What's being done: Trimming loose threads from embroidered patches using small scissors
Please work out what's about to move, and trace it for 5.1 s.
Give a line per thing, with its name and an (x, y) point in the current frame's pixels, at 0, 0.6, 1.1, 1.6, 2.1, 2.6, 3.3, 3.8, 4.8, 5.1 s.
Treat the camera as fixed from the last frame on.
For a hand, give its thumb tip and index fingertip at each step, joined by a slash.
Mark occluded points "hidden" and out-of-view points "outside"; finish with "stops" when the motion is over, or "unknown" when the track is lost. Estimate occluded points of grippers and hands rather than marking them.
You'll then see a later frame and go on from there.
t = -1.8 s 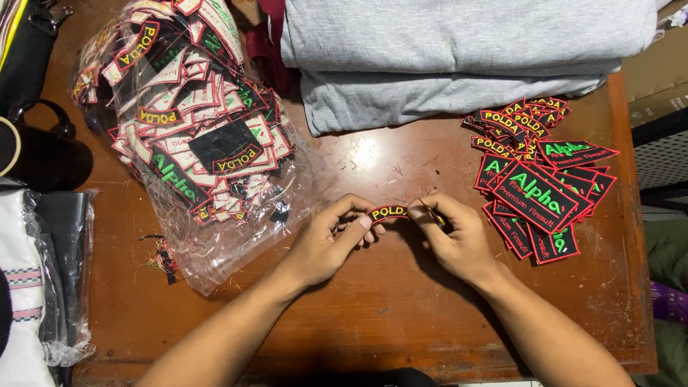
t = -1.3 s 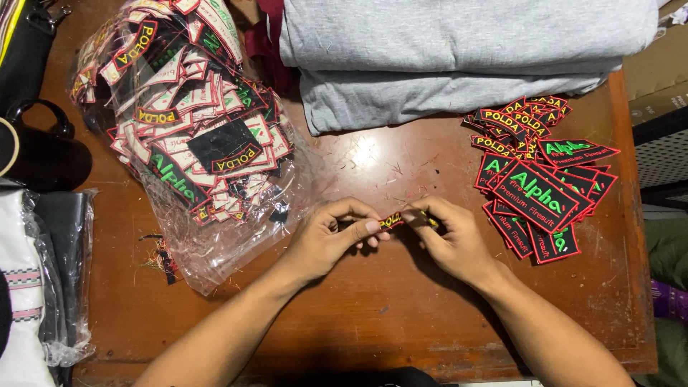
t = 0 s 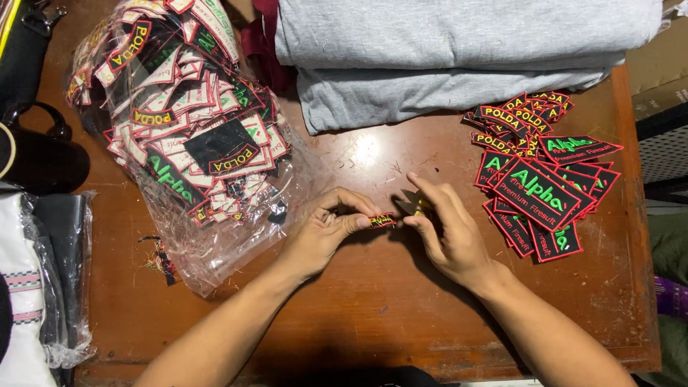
curved black POLDA patch: (383, 221) (379, 229) (379, 229) (381, 230) (380, 230) (378, 228) (381, 214) (383, 217) (383, 208) (382, 206)
small thread snips with yellow handle: (416, 205) (400, 216) (396, 220) (394, 223) (394, 224) (397, 217) (400, 209) stops
left hand: (373, 217)/(372, 212) (375, 224)/(374, 218) (372, 223)/(373, 218) (375, 226)/(375, 217) (375, 226)/(376, 217) (374, 223)/(375, 215) (371, 215)/(368, 212) (370, 215)/(366, 212) (364, 207)/(363, 207) (363, 207)/(362, 206)
right hand: (410, 216)/(412, 175) (405, 223)/(399, 205) (403, 223)/(395, 208) (399, 225)/(393, 212) (398, 226)/(393, 213) (404, 221)/(395, 209) (404, 214)/(402, 197) stops

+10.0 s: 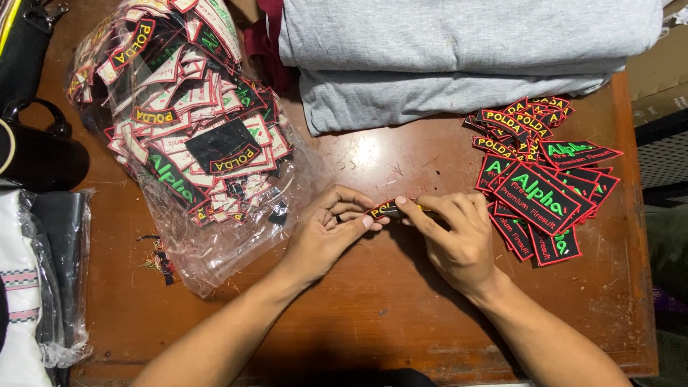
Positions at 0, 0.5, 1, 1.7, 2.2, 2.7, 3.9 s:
right hand: (415, 213)/(399, 203) (406, 223)/(387, 214) (413, 216)/(394, 205) (402, 229)/(380, 220) (394, 230)/(381, 216) (400, 219)/(393, 200) (410, 217)/(395, 200)

